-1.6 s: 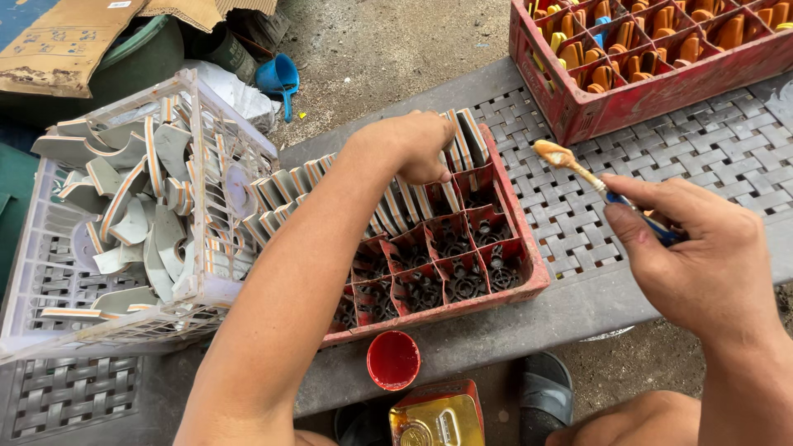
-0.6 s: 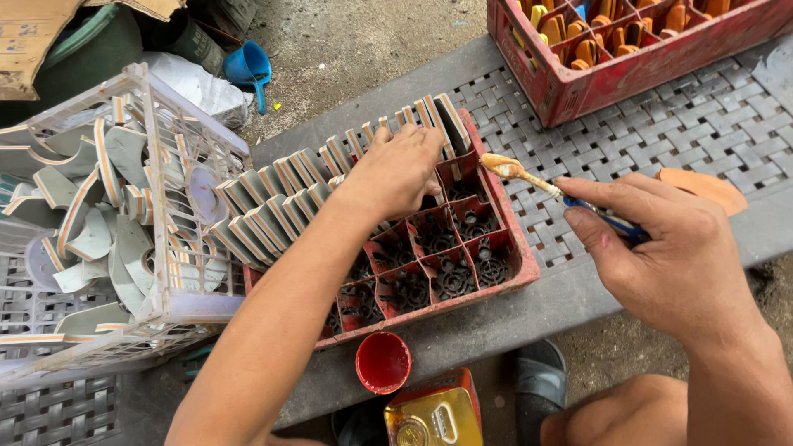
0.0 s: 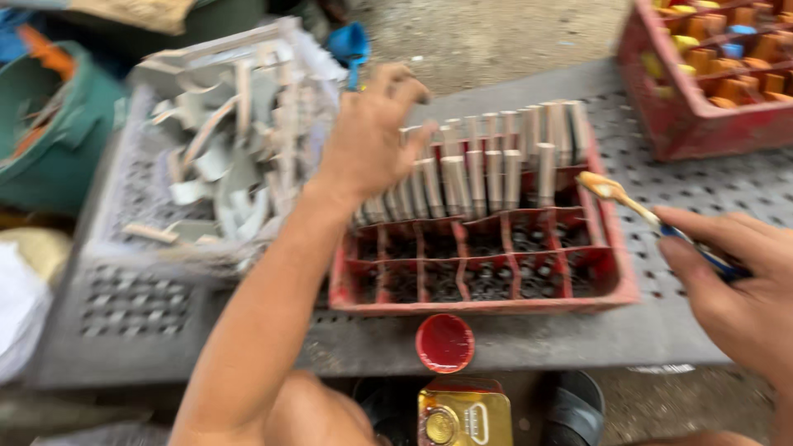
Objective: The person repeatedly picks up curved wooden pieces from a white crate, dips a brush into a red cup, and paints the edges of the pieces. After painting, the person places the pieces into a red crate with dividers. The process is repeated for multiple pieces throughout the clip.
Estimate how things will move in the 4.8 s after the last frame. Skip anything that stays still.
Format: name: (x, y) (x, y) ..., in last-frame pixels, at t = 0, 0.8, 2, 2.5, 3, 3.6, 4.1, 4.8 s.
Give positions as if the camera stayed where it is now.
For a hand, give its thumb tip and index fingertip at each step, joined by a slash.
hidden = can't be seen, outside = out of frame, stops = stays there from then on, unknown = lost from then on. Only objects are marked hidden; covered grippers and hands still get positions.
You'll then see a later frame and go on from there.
glue-coated toothbrush with blue handle: (657, 223) (567, 250) (571, 284) (544, 290) (536, 297) (474, 341) (485, 357) (491, 391)
curved gray piece with orange-striped edge: hidden hidden (267, 189) (180, 184) (315, 373) (302, 329) (348, 315) (364, 302)
left hand: (425, 134)/(418, 105) (224, 164)/(199, 155) (267, 220)/(250, 207) (180, 218)/(173, 206) (301, 383)/(285, 371) (307, 359)/(292, 345) (345, 349)/(334, 333) (361, 336)/(354, 320)
right hand: (669, 245)/(667, 216) (582, 260)/(571, 240) (583, 301)/(575, 272) (554, 306)/(547, 278) (547, 309)/(540, 283) (489, 361)/(479, 332) (501, 379)/(495, 352) (512, 398)/(503, 386)

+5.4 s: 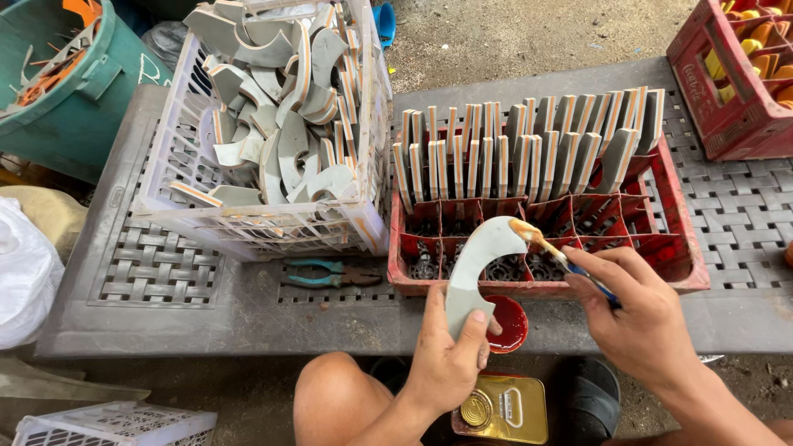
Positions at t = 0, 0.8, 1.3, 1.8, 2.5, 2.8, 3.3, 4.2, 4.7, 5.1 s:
glue-coated toothbrush with blue handle: (564, 260) (543, 255) (562, 238) (571, 228) (524, 284) (556, 273) (536, 279) (619, 233) (552, 301) (582, 284)
curved gray piece with orange-striped edge: (471, 268) (479, 258) (461, 249) (468, 250) (490, 263) (484, 264) (483, 258) (495, 266) (506, 279) (515, 294)
left hand: (481, 312)/(475, 297) (492, 308)/(484, 289) (479, 302)/(472, 287) (486, 305)/(477, 287) (490, 311)/(488, 291) (486, 308)/(484, 290) (491, 306)/(484, 284) (475, 309)/(463, 271) (470, 317)/(475, 280) (470, 320)/(482, 289)
right hand: (573, 282)/(570, 250) (559, 282)/(553, 255) (564, 262)/(572, 236) (576, 250)/(584, 225) (577, 299)/(536, 271) (594, 292)/(564, 263) (567, 303)/(547, 275) (632, 255)/(630, 229) (590, 318)/(561, 295) (616, 305)/(590, 281)

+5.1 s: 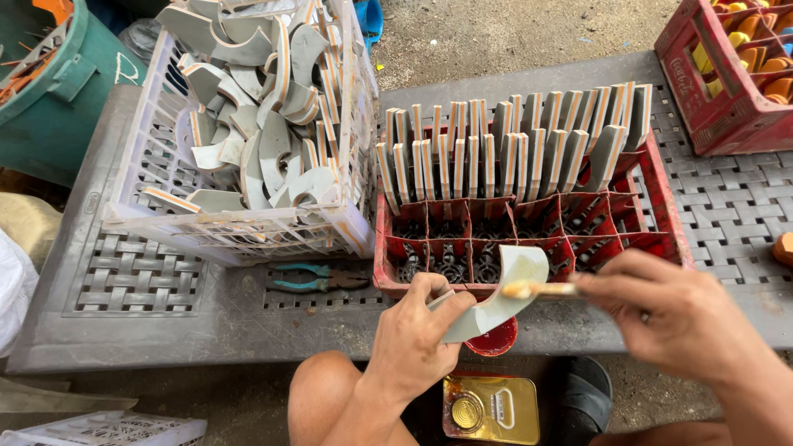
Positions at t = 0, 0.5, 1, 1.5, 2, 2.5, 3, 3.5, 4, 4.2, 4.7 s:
glue-coated toothbrush with blue handle: (570, 289) (590, 282) (607, 252) (543, 297) (528, 299) (541, 324) (574, 279) (604, 228) outside outside outside
curved gray piece with orange-striped edge: (503, 301) (511, 319) (496, 298) (484, 280) (492, 283) (489, 284) (489, 289) (514, 310) (521, 216) (565, 156) (579, 154)
left hand: (457, 327)/(469, 297) (447, 342)/(471, 309) (445, 325)/(458, 295) (438, 318)/(446, 283) (435, 317)/(441, 285) (433, 314)/(437, 283) (434, 319)/(438, 287) (450, 339)/(459, 299) (529, 253)/(515, 178) (597, 166)/(602, 111) (635, 121)/(642, 66)
right hand: (605, 310)/(579, 285) (620, 295)/(593, 270) (642, 273)/(626, 243) (576, 319)/(548, 295) (579, 326)/(543, 301) (588, 345)/(543, 315) (601, 292)/(585, 267) (626, 253)/(619, 227) outside outside outside

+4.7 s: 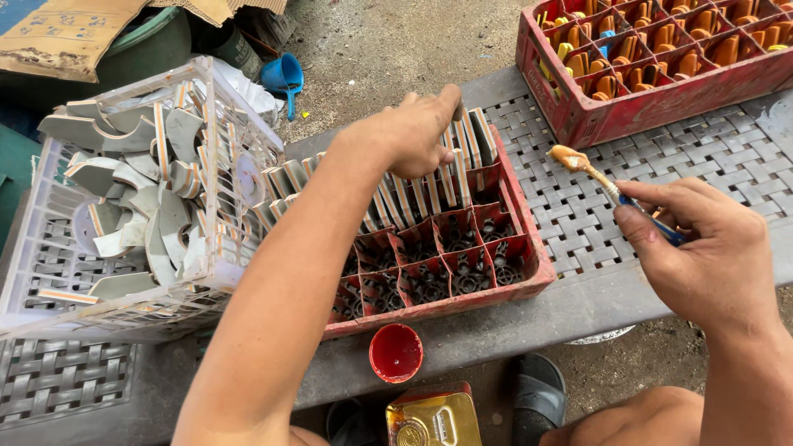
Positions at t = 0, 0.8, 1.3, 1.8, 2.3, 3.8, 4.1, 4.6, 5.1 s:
glue-coated toothbrush with blue handle: (615, 192) (597, 199) (589, 202) (582, 203) (578, 204) (557, 219) (540, 222) (526, 226) (534, 231)
curved gray piece with olive end and orange-striped edge: hidden hidden hidden hidden hidden hidden hidden (177, 212) (76, 345)
left hand: (452, 154)/(451, 106) (445, 178)/(445, 128) (433, 175)/(440, 117) (427, 171)/(433, 121) (437, 176)/(436, 109) (169, 176)/(155, 175) (169, 244)/(148, 240) (190, 217)/(165, 199) outside
right hand: (621, 214)/(626, 179) (606, 220)/(606, 187) (599, 225)/(601, 194) (591, 222)/(593, 194) (589, 224)/(590, 197) (572, 239)/(564, 221) (550, 236)/(544, 225) (536, 235)/(534, 223) (545, 246)/(540, 236)

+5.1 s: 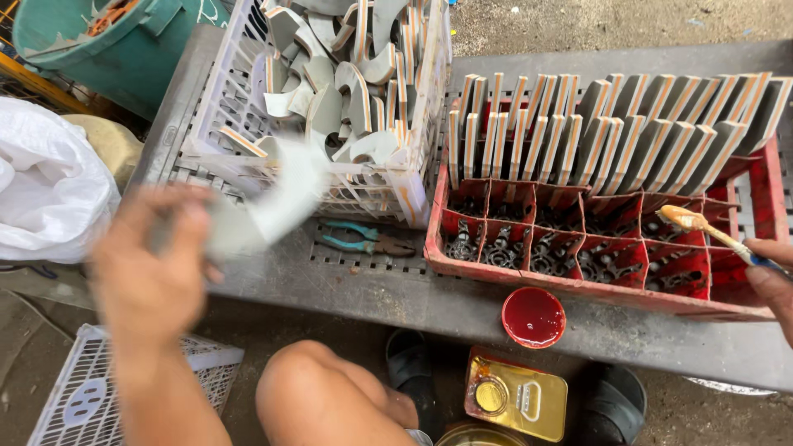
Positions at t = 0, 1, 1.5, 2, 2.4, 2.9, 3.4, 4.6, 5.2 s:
glue-coated toothbrush with blue handle: (741, 250) (616, 333) (590, 343) (586, 347) (567, 374) (761, 342) (598, 280) (658, 253) (614, 295)
curved gray piece with olive end and orange-striped edge: (270, 204) (347, 299) (374, 252) (447, 240) (470, 235) (476, 238) (541, 269) (532, 242) (562, 265)
left hand: (197, 216)/(202, 208) (358, 339)/(343, 324) (385, 297)/(383, 285) (450, 286)/(450, 273) (474, 279)/(471, 267) (479, 281)/(476, 273) (545, 314)/(543, 306) (540, 301)/(536, 291) (556, 308)/(560, 298)
right hand: (752, 272)/(744, 258) (629, 354)/(622, 330) (605, 366)/(595, 338) (606, 378)/(595, 343) (581, 398)/(574, 367) (743, 360)/(724, 344) (616, 309)/(605, 277) (651, 283)/(670, 249) (671, 325)/(624, 291)

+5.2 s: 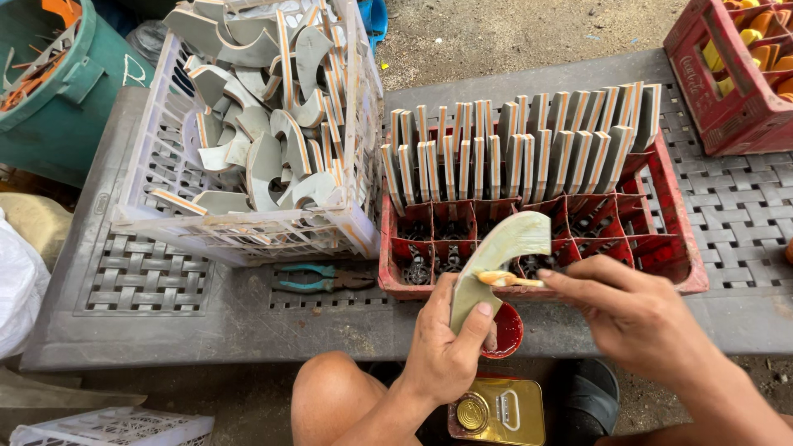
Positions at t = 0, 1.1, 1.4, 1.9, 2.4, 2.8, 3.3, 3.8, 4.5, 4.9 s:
glue-coated toothbrush with blue handle: (538, 284) (518, 281) (583, 220) (575, 260) (592, 279) (589, 284) (594, 286) (552, 289) (549, 300) (544, 313)
curved gray piece with olive end and orange-striped edge: (487, 264) (485, 254) (473, 251) (509, 281) (505, 281) (521, 310) (516, 300) (502, 276) (506, 283) (497, 277)
left hand: (486, 304)/(490, 294) (489, 298)/(488, 291) (480, 298)/(480, 289) (470, 316)/(480, 280) (465, 321)/(479, 283) (461, 331)/(488, 302) (462, 327)/(482, 292) (453, 317)/(464, 278) (450, 318)/(464, 279) (450, 309)/(455, 276)
right hand: (588, 303)/(544, 279) (543, 308)/(532, 277) (591, 255)/(593, 222) (622, 290)/(588, 256) (632, 296)/(601, 271) (640, 304)/(605, 277) (632, 307)/(601, 276) (597, 316)/(559, 286) (604, 323)/(564, 295) (603, 341)/(561, 310)

